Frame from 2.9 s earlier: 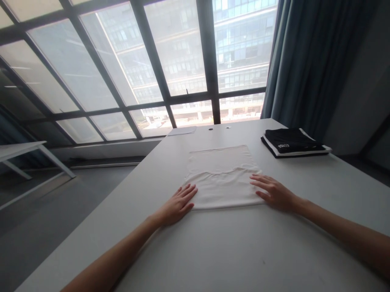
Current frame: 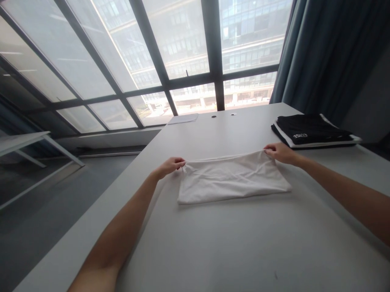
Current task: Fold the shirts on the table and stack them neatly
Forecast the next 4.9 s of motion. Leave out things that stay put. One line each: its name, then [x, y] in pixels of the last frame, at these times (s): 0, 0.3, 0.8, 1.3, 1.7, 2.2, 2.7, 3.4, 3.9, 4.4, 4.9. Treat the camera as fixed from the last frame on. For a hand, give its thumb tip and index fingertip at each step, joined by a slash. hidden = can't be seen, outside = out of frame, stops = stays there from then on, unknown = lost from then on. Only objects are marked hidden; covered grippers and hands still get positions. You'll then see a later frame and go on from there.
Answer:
white T-shirt: [232, 178] [229, 176] stops
left hand: [188, 163]/[186, 166] [188, 162]/[186, 165] [199, 158]/[199, 152] [222, 172]/[218, 162] [199, 164]/[195, 158] [189, 161]/[189, 161] [191, 159]/[190, 159] [207, 157]/[207, 152] [213, 164]/[211, 157] [223, 168]/[224, 158] [230, 177]/[231, 166]
right hand: [265, 151]/[262, 153] [263, 149]/[261, 151] [253, 150]/[252, 147] [234, 166]/[236, 157] [246, 160]/[249, 151] [252, 157]/[253, 152] [257, 150]/[257, 151] [243, 153]/[242, 149] [244, 159]/[246, 151] [241, 160]/[239, 149] [231, 171]/[229, 162]

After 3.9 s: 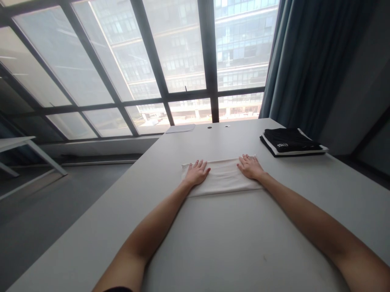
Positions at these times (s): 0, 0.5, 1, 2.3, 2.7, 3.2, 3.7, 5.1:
left hand: [210, 169]/[208, 163] [219, 172]/[220, 163] [225, 180]/[226, 170] [187, 162]/[185, 163] [185, 161]/[184, 159] [214, 172]/[212, 165] [213, 171]/[213, 164] [226, 168]/[226, 162]
right hand: [237, 164]/[239, 158] [235, 164]/[233, 156] [226, 175]/[224, 168] [241, 164]/[243, 159] [242, 164]/[243, 159] [236, 167]/[236, 161] [261, 157]/[263, 159] [233, 157]/[233, 155]

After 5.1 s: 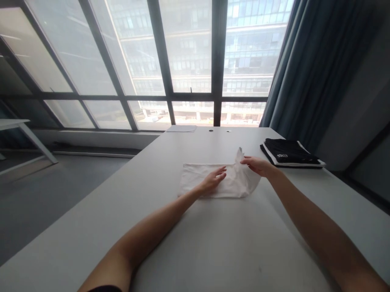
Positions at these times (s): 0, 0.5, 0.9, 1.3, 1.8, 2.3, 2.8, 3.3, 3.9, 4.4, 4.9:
white T-shirt: [224, 180] [213, 179] [211, 178] [201, 179] [199, 178] [201, 179] stops
left hand: [226, 173]/[227, 166] [212, 173]/[212, 167] [207, 169]/[206, 160] [191, 175]/[193, 166] [191, 179]/[197, 169] [198, 171]/[201, 163] [199, 176]/[199, 167] [207, 197]/[205, 193] [206, 185]/[202, 188] [200, 177]/[197, 167] [194, 176]/[195, 167]
right hand: [234, 162]/[234, 161] [228, 162]/[225, 162] [230, 164]/[226, 164] [216, 177]/[212, 170] [212, 194]/[202, 187] [209, 192]/[204, 193] [213, 188]/[209, 176] [217, 196]/[218, 197] [215, 180]/[218, 186] [208, 170]/[210, 164] [200, 196]/[196, 184]

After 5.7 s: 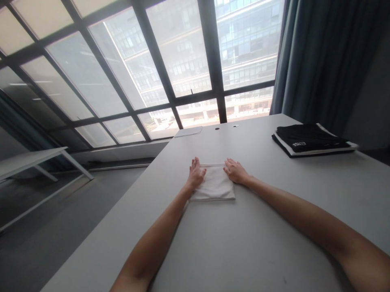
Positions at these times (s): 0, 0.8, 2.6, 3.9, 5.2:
white T-shirt: [213, 182] [211, 182] [306, 130] stops
left hand: [204, 169]/[198, 159] [202, 179]/[197, 169] [289, 129]/[285, 119] [244, 178]/[244, 170] [245, 180]/[248, 173]
right hand: [225, 168]/[225, 162] [226, 179]/[227, 172] [323, 129]/[321, 126] [250, 170]/[250, 164] [250, 173]/[249, 167]

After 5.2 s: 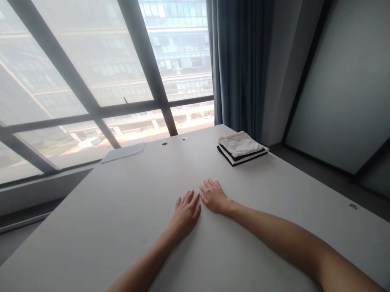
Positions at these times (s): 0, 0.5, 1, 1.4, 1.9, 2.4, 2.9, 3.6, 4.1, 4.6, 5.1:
stack of folded black and white shirts: [243, 160] [243, 160] [243, 160] [243, 160] [243, 160] [243, 160] [243, 160] [243, 160] [246, 157] [242, 161] [239, 169]
left hand: [198, 205]/[200, 194] [197, 205]/[200, 194] [198, 206]/[200, 195] [197, 206]/[200, 195] [197, 206]/[200, 195] [197, 207]/[200, 196] [196, 204]/[199, 194] [228, 158]/[226, 158] [231, 154]/[229, 155] [225, 159]/[224, 163] [216, 155]/[215, 152]
right hand: [201, 194]/[200, 187] [201, 194]/[200, 188] [201, 195]/[199, 188] [201, 195]/[200, 187] [202, 195]/[200, 187] [204, 198]/[201, 189] [203, 197]/[201, 189] [230, 165]/[227, 167] [240, 160]/[234, 163] [219, 171]/[219, 178] [204, 207]/[198, 217]

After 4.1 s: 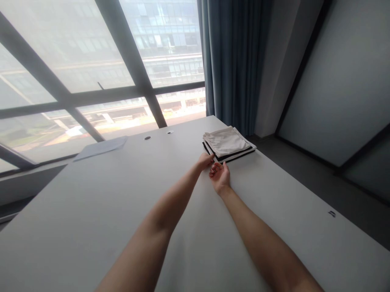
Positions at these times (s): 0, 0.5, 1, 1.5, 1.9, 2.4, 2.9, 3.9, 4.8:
white T-shirt: [227, 141] [227, 141] [227, 141] [206, 161] [206, 162] [122, 163] [94, 183] outside outside
black T-shirt with white print: [227, 157] [227, 157] [227, 157] [227, 157] [227, 157] [227, 157] [227, 157] [227, 157] [121, 202]
stack of folded black and white shirts: [230, 158] [223, 165] [212, 182] [200, 187] stops
left hand: [216, 154]/[214, 154] [209, 160]/[207, 164] [196, 157]/[196, 154] [180, 155]/[182, 152] [195, 162]/[196, 162] [73, 114]/[80, 117] unknown
right hand: [223, 162]/[217, 165] [197, 177]/[196, 185] [172, 226]/[166, 235] [174, 224]/[163, 227] [176, 222]/[165, 224] [173, 224]/[166, 224] [174, 219]/[167, 222] [174, 215]/[166, 220] [175, 217]/[168, 219]

